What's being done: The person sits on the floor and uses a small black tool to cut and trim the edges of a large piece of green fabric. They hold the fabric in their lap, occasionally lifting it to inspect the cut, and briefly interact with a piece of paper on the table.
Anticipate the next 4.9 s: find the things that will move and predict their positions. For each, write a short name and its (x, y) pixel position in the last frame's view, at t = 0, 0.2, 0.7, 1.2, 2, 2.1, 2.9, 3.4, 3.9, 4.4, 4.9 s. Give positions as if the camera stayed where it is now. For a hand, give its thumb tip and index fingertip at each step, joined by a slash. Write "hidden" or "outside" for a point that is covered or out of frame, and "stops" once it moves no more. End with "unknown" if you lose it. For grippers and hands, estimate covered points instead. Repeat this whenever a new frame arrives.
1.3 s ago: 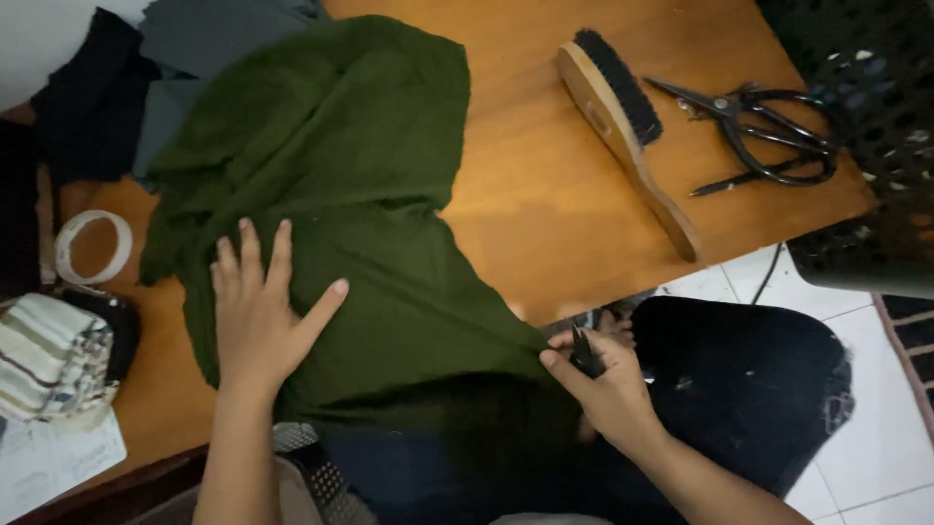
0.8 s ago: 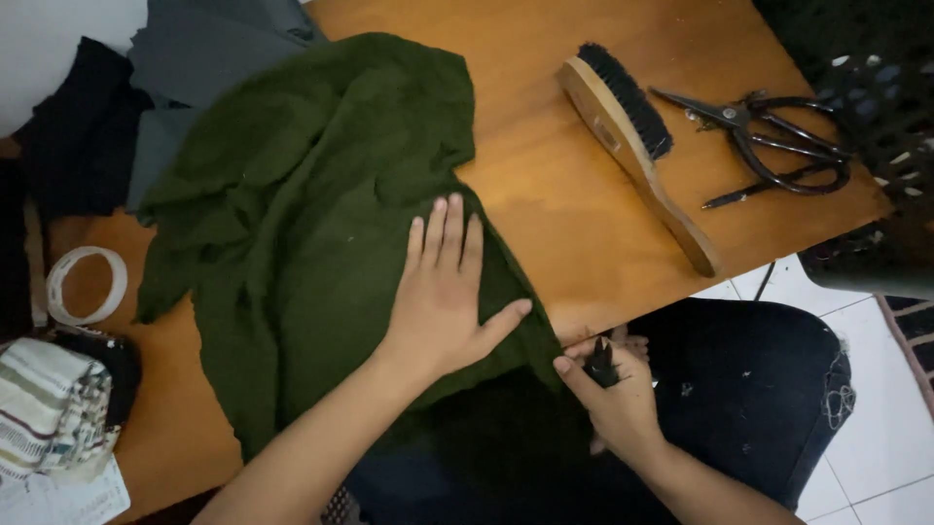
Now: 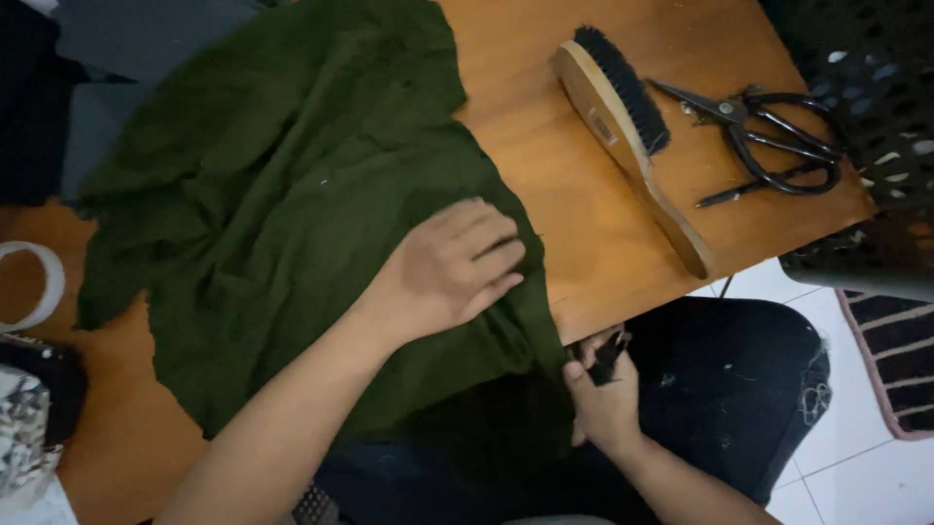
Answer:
large green fabric: (324, 226) (326, 227) (329, 232) (333, 232) (345, 237) (347, 234) (342, 235) (339, 235) (340, 243) stops
small black thread snips: (606, 359) (620, 373) (672, 390) (671, 368) (624, 373) (620, 375) (639, 362) (652, 360) (658, 365) (633, 384) (629, 379)
left hand: (520, 273)/(516, 251) (508, 282)/(535, 266) (534, 377)/(588, 298) (564, 375)/(583, 260) (537, 412)/(589, 290) (548, 414)/(577, 273) (542, 326)/(581, 312) (545, 308)/(522, 235) (547, 312)/(544, 245) (532, 407)/(604, 322) (544, 376)/(583, 297)
right hand: (570, 360)/(589, 369) (568, 361)/(601, 387) (632, 351)/(648, 391) (617, 357)/(650, 384) (629, 350)/(588, 353) (623, 353)/(577, 340) (582, 365)/(628, 370) (593, 360)/(635, 374) (604, 378)/(645, 382) (638, 371)/(603, 367) (631, 382)/(604, 375)

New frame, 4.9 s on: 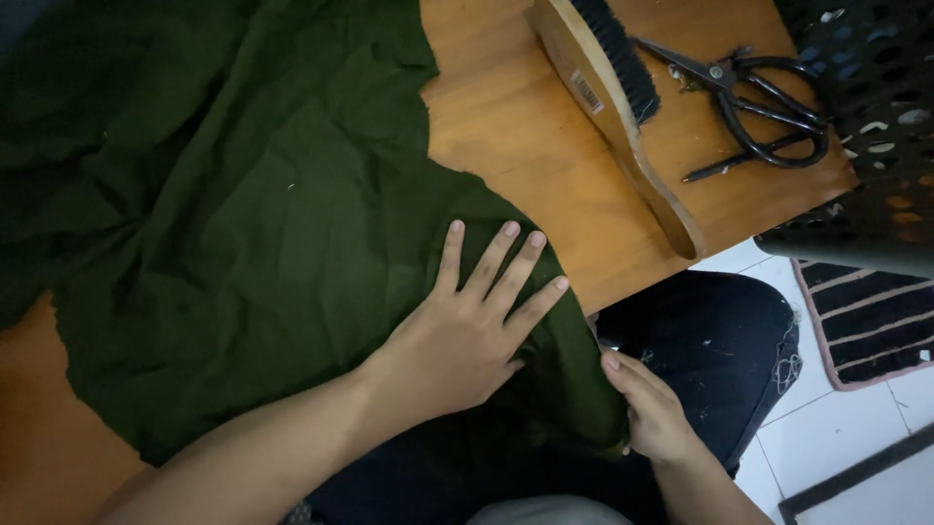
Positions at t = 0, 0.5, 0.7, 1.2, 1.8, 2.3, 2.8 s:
large green fabric: (290, 226) (290, 226) (291, 225) (291, 224) (290, 228) (274, 215) (279, 236)
small black thread snips: (609, 359) (603, 375) (602, 374) (606, 372) (601, 351) (671, 355) (615, 436)
left hand: (525, 367)/(567, 282) (524, 367)/(571, 287) (527, 367)/(571, 286) (527, 366)/(557, 270) (549, 360)/(546, 250) (501, 317)/(513, 193) (323, 516)/(334, 481)
right hand: (611, 361)/(583, 355) (603, 346)/(560, 365) (599, 342)/(555, 390) (602, 337)/(591, 383) (555, 347)/(598, 351) (613, 359)/(649, 380) (568, 441)/(599, 457)

